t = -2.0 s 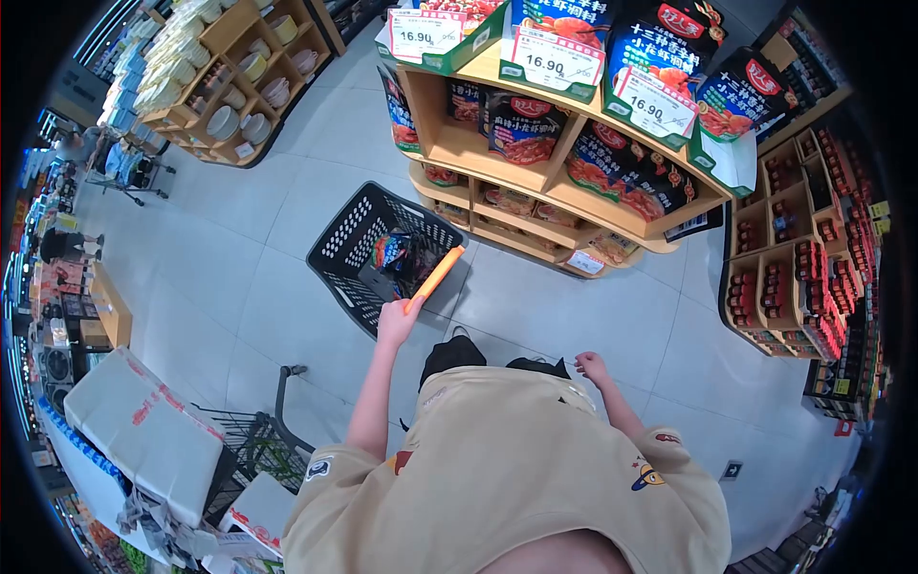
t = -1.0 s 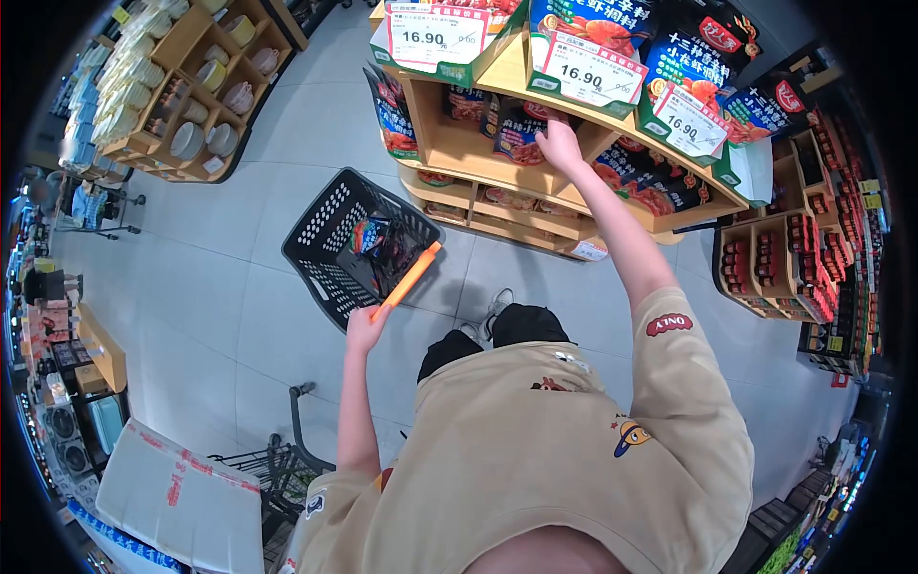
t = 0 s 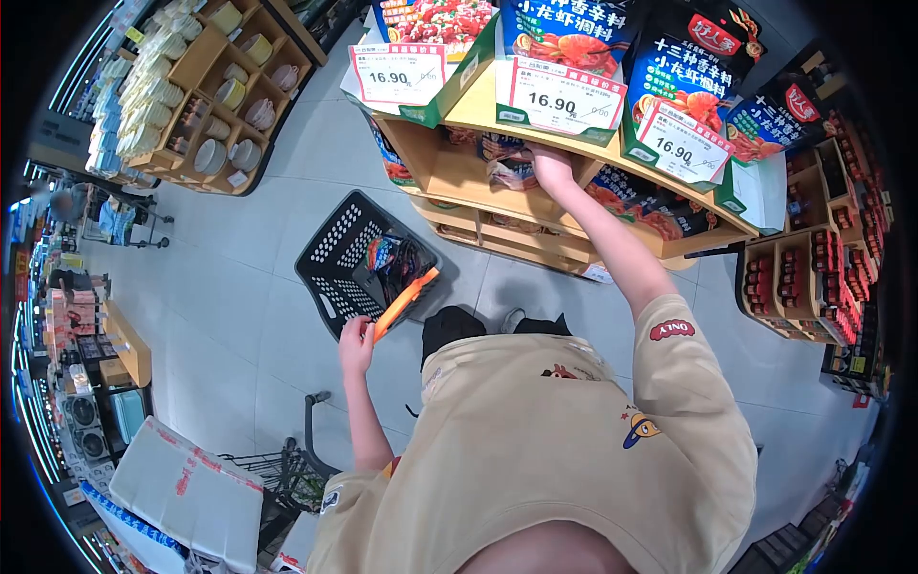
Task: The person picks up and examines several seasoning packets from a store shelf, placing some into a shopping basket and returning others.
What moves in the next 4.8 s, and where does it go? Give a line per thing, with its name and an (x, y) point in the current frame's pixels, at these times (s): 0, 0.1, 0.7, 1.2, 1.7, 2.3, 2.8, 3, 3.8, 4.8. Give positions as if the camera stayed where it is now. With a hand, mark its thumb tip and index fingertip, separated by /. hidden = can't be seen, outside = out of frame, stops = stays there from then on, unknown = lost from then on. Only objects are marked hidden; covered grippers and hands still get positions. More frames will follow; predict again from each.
black and blue spicy crayfish seasoning packet with red bottom: (511, 161) (511, 161) (493, 212) (521, 202) (521, 204) (519, 207) (520, 210) (521, 208) (521, 232) (508, 204)
left hand: (372, 324)/(368, 321) (373, 319)/(366, 313) (461, 235)/(459, 233) (474, 222)/(478, 236) (451, 203)/(475, 218) (447, 204)/(474, 218) (448, 212)/(476, 224) (439, 211)/(474, 217) (490, 227)/(517, 225) (461, 214)/(466, 206)
right hand: (526, 147)/(532, 132) (527, 151)/(529, 139) (516, 160)/(522, 148) (556, 241)/(576, 221) (542, 256)/(540, 246) (542, 258)/(540, 249) (561, 255)/(547, 248) (563, 255)/(548, 247) (511, 252)/(487, 287) (552, 270)/(541, 248)

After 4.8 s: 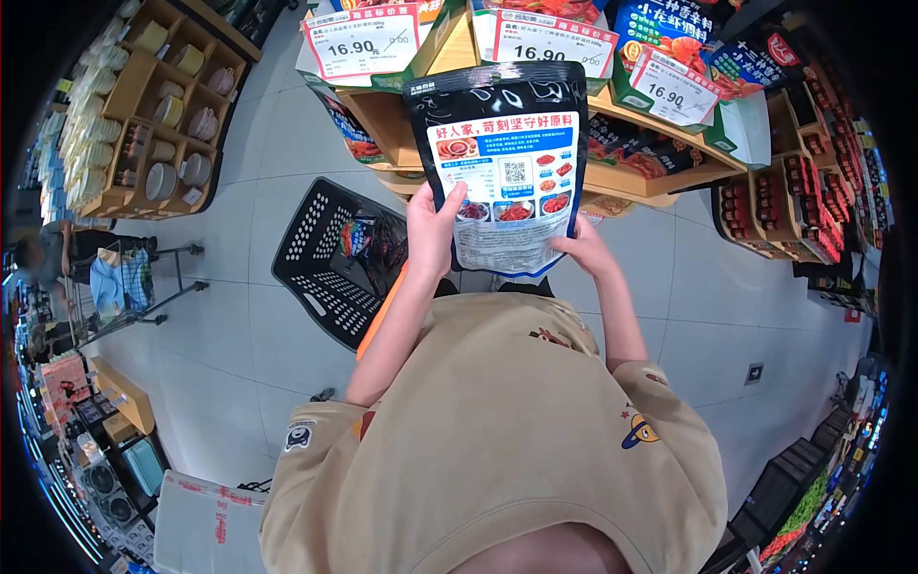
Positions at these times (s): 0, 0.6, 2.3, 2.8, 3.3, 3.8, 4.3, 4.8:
black and blue spicy crayfish seasoning packet with red bottom: (502, 166) (497, 171) (513, 150) (509, 155) (530, 159) (549, 201) (544, 221) (538, 203)
left hand: (463, 186)/(465, 176) (432, 187)/(439, 162) unknown
right hand: (564, 230)/(545, 208) (544, 228)/(539, 216) (552, 210)/(547, 196) (552, 217)/(549, 201) (558, 241)/(559, 200) (614, 187)/(612, 165) (621, 182)/(618, 163) (604, 191)/(602, 194)

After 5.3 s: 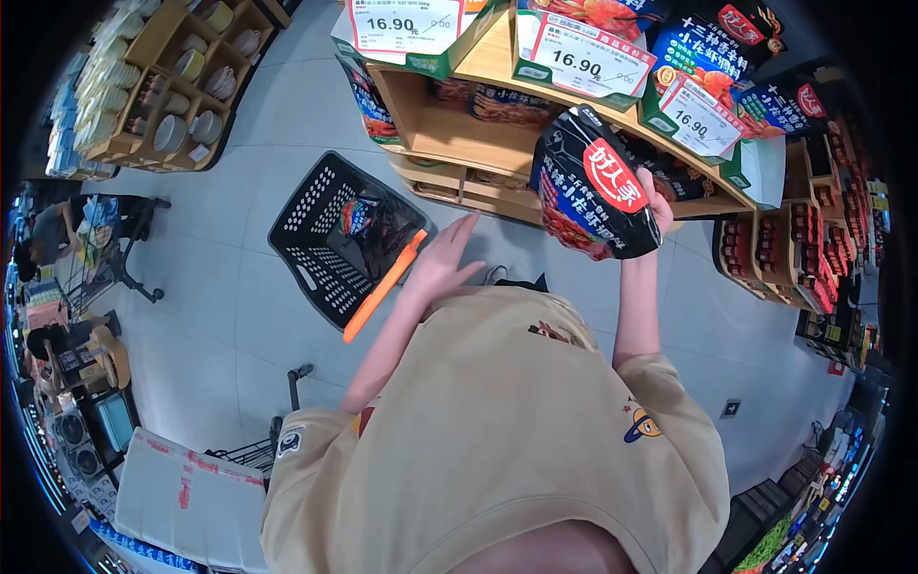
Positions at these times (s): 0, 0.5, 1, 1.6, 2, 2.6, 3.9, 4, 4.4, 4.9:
black and blue spicy crayfish seasoning packet with red bottom: (591, 187) (532, 233) (493, 228) (327, 216) (333, 253) (337, 260) (322, 238) (322, 231) (330, 222) (330, 222)
left hand: (482, 268)/(475, 214) (499, 233)/(481, 145) (463, 245)/(446, 231) (317, 205)/(306, 208) (330, 242)/(312, 241) (327, 259)/(316, 260) (306, 243)/(305, 243) (305, 244)/(304, 243) (348, 248)/(348, 251) (368, 262)/(370, 264)
right hand: (653, 192)/(651, 200) (587, 220)/(590, 222) (533, 183)/(510, 175) (554, 225)/(547, 224) (578, 319)/(574, 320) (578, 279)/(573, 280) (552, 342)/(549, 347) (552, 342)/(549, 346) (543, 341)/(540, 345) (526, 218)/(530, 223)

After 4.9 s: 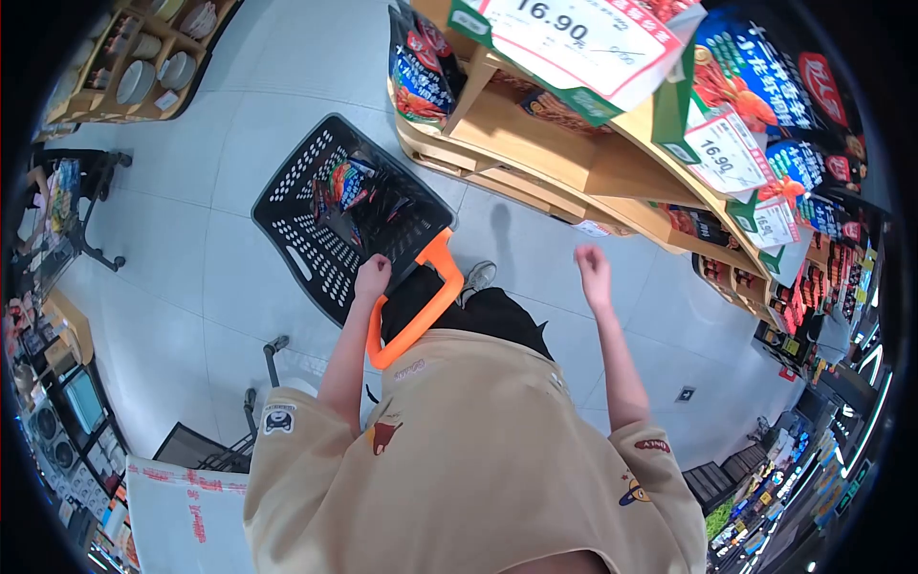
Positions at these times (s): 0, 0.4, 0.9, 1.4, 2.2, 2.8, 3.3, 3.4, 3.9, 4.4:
black and blue garlic crayfish seasoning packet with orange bottom: (556, 112) (556, 112) (570, 117) (570, 191) (563, 244) (568, 243) (568, 248) (567, 249) (573, 251) (561, 274)
left hand: (387, 263)/(387, 263) (399, 281)/(397, 276) (427, 279)/(427, 272) (466, 266)/(462, 251) (543, 297)/(541, 288) (508, 272)/(537, 268) unknown
right hand: (580, 250)/(580, 254) (603, 128)/(616, 119) (617, 125)/(632, 112) (632, 200)/(630, 199) (690, 255)/(719, 243) (602, 305)/(598, 281) (601, 307)/(597, 282) (600, 307)/(597, 282) (601, 304)/(596, 281) (584, 298)/(584, 283)

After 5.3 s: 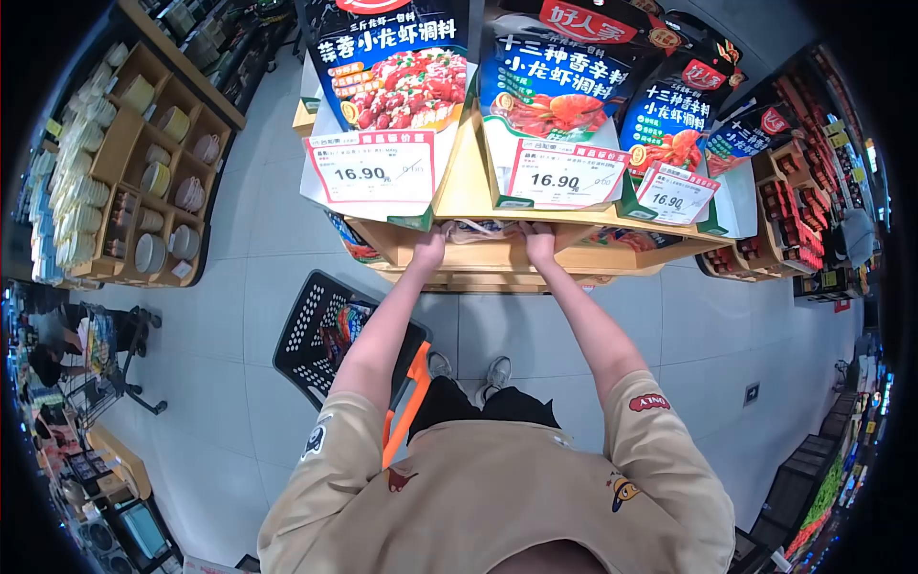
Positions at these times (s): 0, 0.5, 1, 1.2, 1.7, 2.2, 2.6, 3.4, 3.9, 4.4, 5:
black and blue thirteen-spice crayfish seasoning packet with green bottom: hidden hidden hidden hidden (347, 369) (352, 361) (358, 361) (353, 365) (537, 304) (543, 308) (546, 327)
left hand: (449, 232)/(442, 230) (451, 218)/(446, 205) (449, 234)/(440, 226) (427, 293)/(431, 286) (373, 395)/(375, 395) (372, 373)/(367, 375) (371, 372)/(373, 374) (362, 377)/(363, 375) (497, 358)/(463, 335) (507, 363)/(506, 355) (490, 351)/(509, 345)
right hand: (519, 224)/(523, 230) (520, 214)/(527, 203) (520, 228)/(524, 217) (516, 253)/(518, 248) (429, 355)/(423, 351) (412, 383)/(403, 388) (407, 381)/(408, 388) (422, 383)/(421, 339) (567, 319)/(560, 325) (582, 329)/(570, 327) (577, 327)/(550, 313)

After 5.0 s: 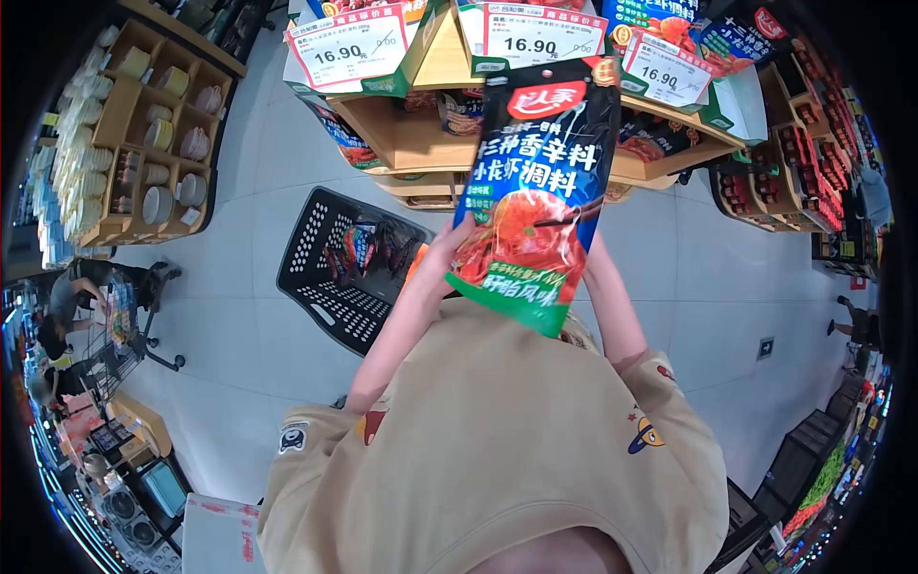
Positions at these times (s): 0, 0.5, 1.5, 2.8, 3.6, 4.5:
black and blue thirteen-spice crayfish seasoning packet with green bottom: (535, 194) (493, 174) (517, 165) (545, 101) outside outside
left hand: (471, 210)/(493, 209) (452, 226)/(479, 214) (407, 223)/(472, 201) (499, 216)/(499, 194) outside outside
right hand: (567, 190)/(540, 181) (548, 187)/(536, 176) (579, 177)/(564, 169) (632, 141)/(589, 126) outside outside

